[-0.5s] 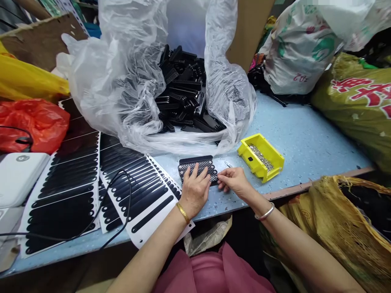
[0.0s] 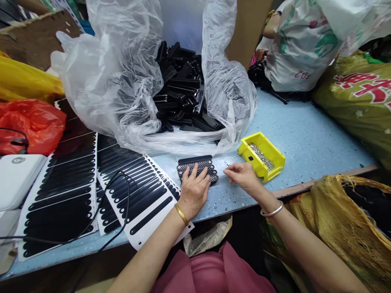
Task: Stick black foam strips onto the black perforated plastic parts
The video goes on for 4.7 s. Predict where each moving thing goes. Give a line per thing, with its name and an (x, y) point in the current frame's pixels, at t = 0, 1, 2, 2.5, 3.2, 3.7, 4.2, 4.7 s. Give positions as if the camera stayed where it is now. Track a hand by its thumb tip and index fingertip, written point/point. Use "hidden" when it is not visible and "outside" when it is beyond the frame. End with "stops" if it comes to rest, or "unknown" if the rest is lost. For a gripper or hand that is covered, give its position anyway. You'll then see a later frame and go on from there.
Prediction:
thin black pick tool: (227, 165) (225, 181) (220, 180) (219, 177) (233, 166) (239, 170) stops
left hand: (208, 182)/(213, 177) (211, 183)/(215, 179) (211, 183)/(215, 179) (212, 183)/(214, 179) (213, 177)/(213, 179) (216, 180)/(219, 189) (210, 188)/(213, 190) (184, 189)/(188, 187)
right hand: (222, 170)/(225, 174) (229, 183)/(226, 186) (225, 181)/(223, 186) (220, 179)/(220, 182) (233, 167)/(231, 170) (232, 176)/(228, 173) (219, 185)/(215, 188) (215, 183)/(212, 181)

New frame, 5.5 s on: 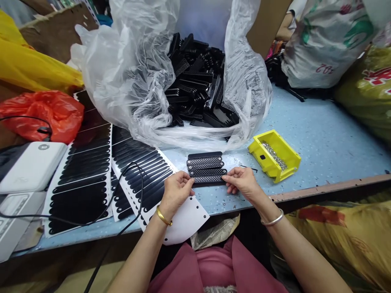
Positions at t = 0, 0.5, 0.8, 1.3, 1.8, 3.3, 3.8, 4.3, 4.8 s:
right hand: (220, 177)/(228, 179) (222, 179)/(228, 178) (223, 179)/(229, 178) (222, 178)/(229, 177) (221, 176)/(228, 176) (228, 176)/(226, 182) (224, 178)/(228, 175) (223, 176)/(226, 176) (229, 178)/(226, 182)

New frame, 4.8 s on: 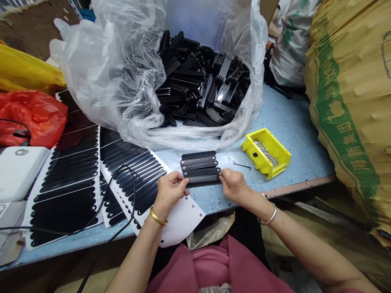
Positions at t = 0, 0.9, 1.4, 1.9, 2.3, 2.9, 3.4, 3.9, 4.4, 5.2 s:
thin black pick tool: (243, 165) (240, 165) (231, 175) (228, 172) (226, 172) (223, 173) (234, 166) (234, 166) hidden hidden
left hand: (191, 178)/(187, 182) (190, 178)/(187, 174) (215, 178)/(217, 177) (215, 179)/(217, 177) (216, 178)/(218, 176) (218, 178)/(221, 177) (217, 176)/(221, 176) (216, 181)/(220, 178) (178, 179)/(177, 176) (190, 178)/(185, 181)
right hand: (223, 177)/(220, 182) (247, 170)/(244, 170) (237, 177)/(232, 180) (232, 171)/(228, 175) (228, 173)/(223, 176) (226, 173)/(222, 176) (233, 171)/(232, 175) (220, 178)/(221, 181) (223, 174)/(221, 179) (216, 177)/(222, 176)

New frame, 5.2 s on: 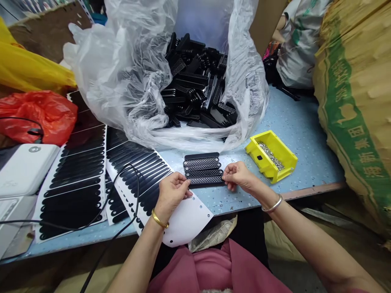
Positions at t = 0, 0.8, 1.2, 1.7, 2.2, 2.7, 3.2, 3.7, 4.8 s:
white backing sheet of black foam strips: (147, 183) (147, 183) (147, 183) (147, 183) (147, 183) (147, 183) (147, 183) (147, 183) (153, 208)
left hand: (193, 179)/(188, 182) (193, 179)/(189, 182) (193, 180)/(189, 182) (194, 179)/(189, 182) (193, 180)/(189, 182) (193, 180)/(189, 182) (186, 186)/(185, 166) (182, 170)/(183, 159) (153, 273)/(162, 267)
right hand: (219, 179)/(225, 178) (224, 181)/(226, 178) (220, 180)/(225, 179) (222, 178)/(226, 179) (220, 180)/(225, 178) (220, 181)/(226, 179) (219, 177)/(222, 169) (225, 165)/(217, 163) (198, 224)/(203, 222)

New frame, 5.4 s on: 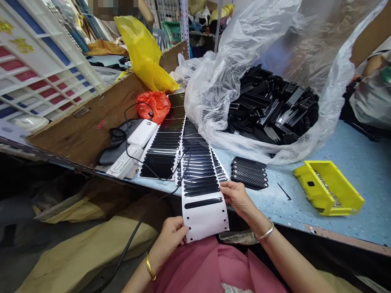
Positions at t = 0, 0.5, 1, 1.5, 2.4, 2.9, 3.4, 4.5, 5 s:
black foam strip: (202, 193) (212, 184) hidden hidden (216, 159) (250, 177) (257, 167) (253, 159) (252, 160)
white backing sheet of black foam strips: (200, 181) (200, 174) (200, 168) (200, 167) (201, 178) (198, 169) stops
left hand: (191, 229)/(187, 236) (213, 188)/(211, 189) (216, 175)/(209, 180) (206, 171)/(206, 175) (205, 154)/(202, 158) (236, 171)/(238, 171) (246, 161)/(240, 168) (236, 155)/(234, 158) (232, 161)/(235, 159)
right hand: (218, 187)/(218, 187) (215, 187)/(218, 185) (216, 181)/(215, 178) (211, 174)/(210, 173) (219, 182)/(215, 180) (268, 178)/(262, 181) (275, 168)/(274, 169) (272, 161)/(274, 166) (268, 162)/(271, 167)

